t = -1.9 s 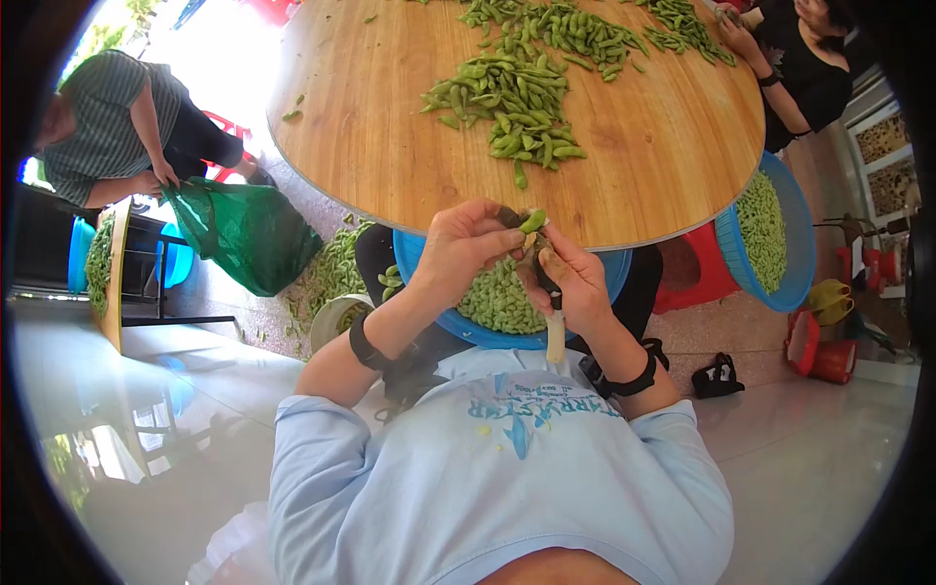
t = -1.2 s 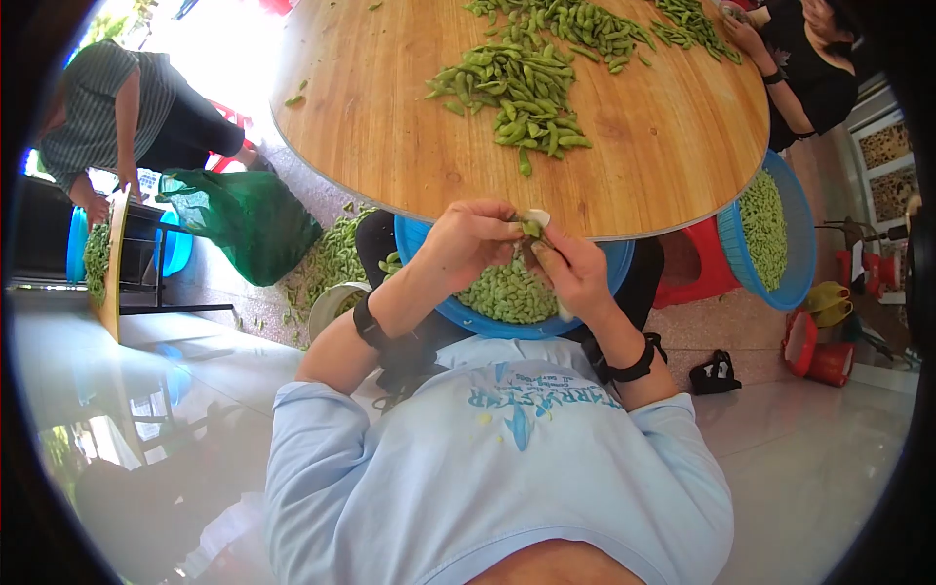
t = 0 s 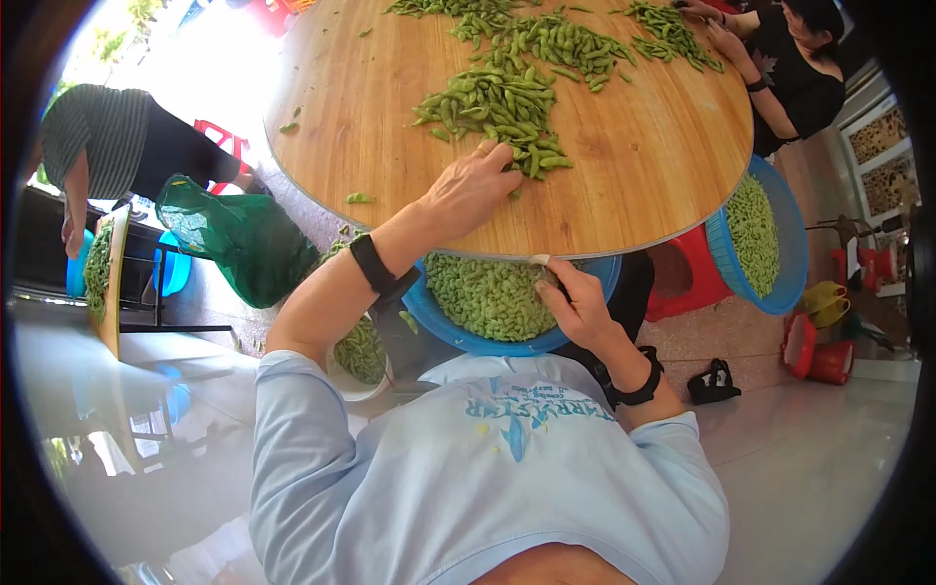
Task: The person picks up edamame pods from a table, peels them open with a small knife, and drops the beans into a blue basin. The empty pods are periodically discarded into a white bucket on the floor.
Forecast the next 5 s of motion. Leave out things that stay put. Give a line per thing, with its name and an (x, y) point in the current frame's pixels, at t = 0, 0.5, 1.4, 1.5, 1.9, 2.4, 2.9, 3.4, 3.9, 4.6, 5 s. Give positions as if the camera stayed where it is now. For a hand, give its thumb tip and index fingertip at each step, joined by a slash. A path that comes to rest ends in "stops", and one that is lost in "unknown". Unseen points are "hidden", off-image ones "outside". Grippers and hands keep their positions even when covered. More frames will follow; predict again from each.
small knife with cream handle: (563, 292) (560, 306) (541, 273) (544, 277) (567, 279) (571, 284) (560, 292) (550, 299) (542, 270) (544, 282) (563, 287)
green edamame pod: (513, 187) (537, 232) (518, 242) (520, 248) (531, 255) hidden hidden hidden hidden hidden hidden
green edamame pod: hidden hidden hidden hidden hidden hidden (530, 214) (520, 228) (519, 247) hidden hidden
left hand: (498, 190)/(515, 177) (520, 235)/(528, 230) (511, 239)/(518, 244) (513, 244)/(520, 249) (513, 257)/(518, 260) (480, 207)/(486, 194) (515, 219)/(515, 217) (507, 234)/(507, 227) (517, 234)/(521, 238) (470, 216)/(479, 199) (492, 186)/(497, 169)
right hand: (541, 289)/(536, 263) (557, 248)/(530, 226) (532, 260)/(523, 235) (532, 265)/(529, 235) (541, 269)/(539, 245) (559, 240)/(550, 222) (553, 235)/(532, 212) (538, 249)/(516, 219) (525, 259)/(523, 229) (527, 285)/(522, 270) (559, 232)/(544, 213)

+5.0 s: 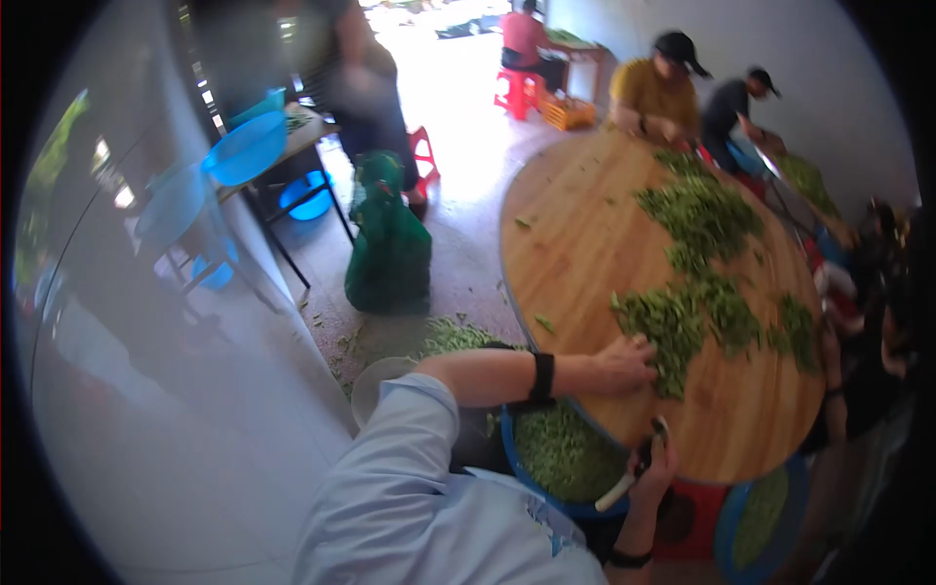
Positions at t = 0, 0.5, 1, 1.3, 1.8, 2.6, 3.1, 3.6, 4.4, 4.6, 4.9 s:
small knife with cream handle: (633, 472) (630, 469) (627, 472) (626, 470) (620, 484) (603, 482) (627, 462) (638, 473) (620, 460) (634, 461) (644, 469)
green edamame pod: hidden (653, 412) (643, 417) (642, 420) (629, 429) (625, 439) (616, 446) (620, 462) (605, 392) (606, 394) hidden
left hand: (635, 382)/(644, 373) (644, 414)/(647, 409) (630, 418)/(637, 412) (632, 417)/(638, 415) (620, 431)/(625, 424) (610, 444)/(614, 434) (606, 451)/(612, 445) (600, 464)/(615, 458) (592, 390)/(609, 378) (589, 396)/(610, 385) (573, 344)/(591, 340)
right hand: (658, 437)/(655, 420) (653, 433)/(649, 410) (650, 435)/(642, 412) (647, 434)/(641, 416) (639, 440)/(631, 432) (625, 446)/(624, 435) (617, 452)/(625, 447) (628, 466)/(634, 460) (602, 452)/(612, 444) (614, 449)/(622, 443) (662, 436)/(657, 424)

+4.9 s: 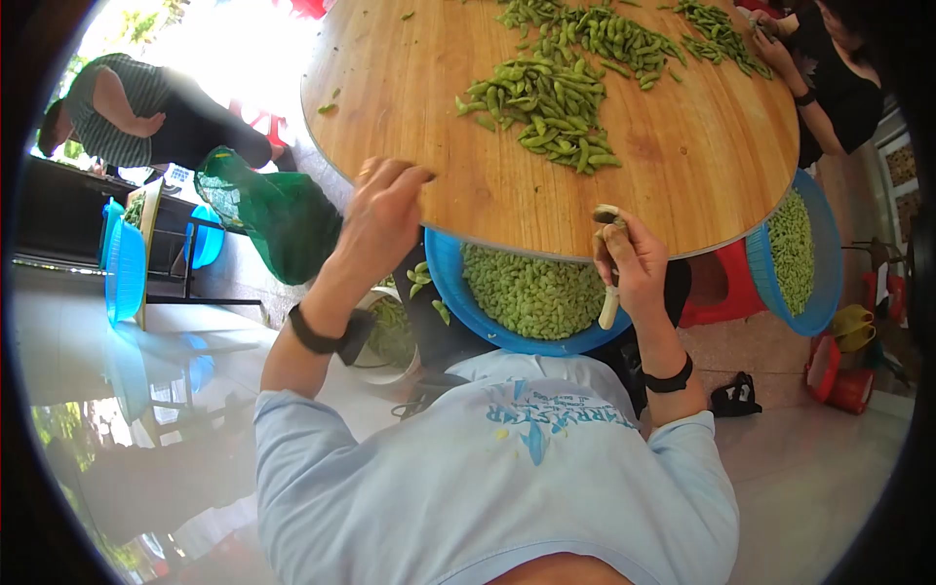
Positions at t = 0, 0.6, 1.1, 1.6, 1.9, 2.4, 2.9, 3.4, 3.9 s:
small knife with cream handle: (613, 285) (601, 290) (584, 305) (587, 303) (596, 299) (589, 295) (614, 262) (585, 297) (593, 307)
green edamame pod: hidden hidden (564, 227) (569, 239) (577, 247) (467, 258) hidden hidden hidden
green edamame pod: hidden hidden (451, 101) (451, 101) (451, 101) (451, 101) (449, 100) (551, 198) (575, 221)
left hand: (412, 197)/(430, 177) (507, 165)/(513, 163) (547, 232)/(549, 235) (550, 232)/(553, 235) (563, 247)/(566, 250) (449, 264)/(449, 255) (436, 107)/(442, 92) (529, 203)/(532, 193) (559, 235)/(561, 242)
right hand: (610, 231)/(597, 218) (600, 230)/(586, 204) (579, 250)/(557, 219) (576, 258)/(563, 228) (572, 272)/(573, 233) (566, 295)/(567, 271) (588, 243)/(586, 221) (583, 236)/(560, 208) (591, 247)/(562, 221)

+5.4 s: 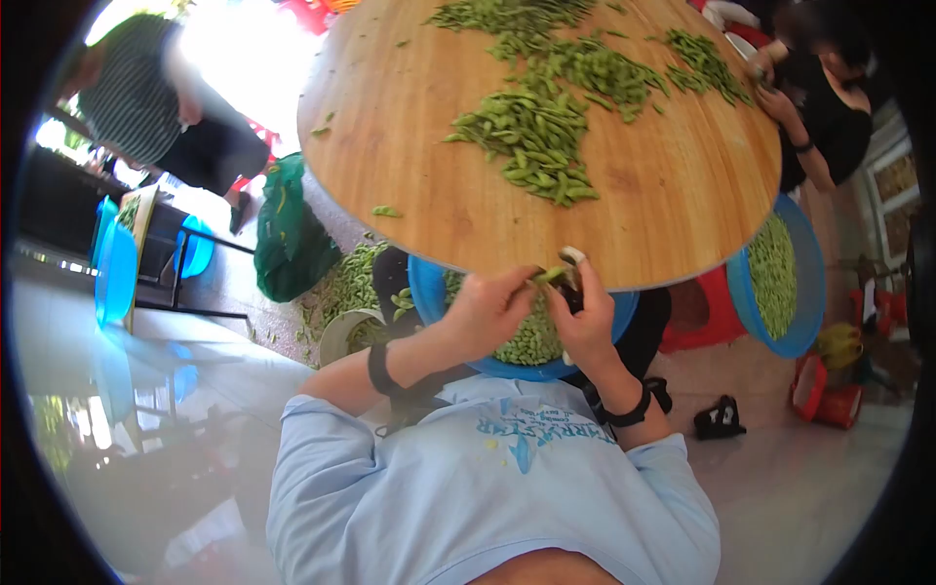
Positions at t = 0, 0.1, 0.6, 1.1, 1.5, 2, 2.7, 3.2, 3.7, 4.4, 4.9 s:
small knife with cream handle: (573, 306) (568, 302) (585, 288) (591, 307) (619, 303) (616, 292) (565, 322) (557, 328) (570, 335) (571, 320) (578, 307)
green edamame pod: (550, 273) (541, 278) (531, 300) hidden hidden hidden hidden hidden hidden hidden hidden
green edamame pod: hidden hidden hidden hidden hidden hidden (540, 237) (544, 247) (542, 259) (557, 260) (555, 298)
left hand: (530, 288)/(534, 275) (527, 297)/(533, 277) (509, 306)/(518, 287) (524, 303)/(535, 246) (373, 219)/(337, 186) (457, 122)/(453, 114) (515, 243)/(524, 236) (519, 253)/(526, 238) (529, 267)/(535, 255) (532, 279)/(538, 267) (541, 320)/(536, 309)
right hand: (549, 287)/(557, 258) (544, 291)/(559, 257) (573, 284)/(575, 265) (563, 302)/(568, 288) (606, 272)/(604, 262) (622, 241)/(610, 227) (563, 256)/(539, 240) (555, 267)/(540, 246) (567, 270)/(552, 266) (555, 275)/(561, 249) (565, 298)/(566, 279)

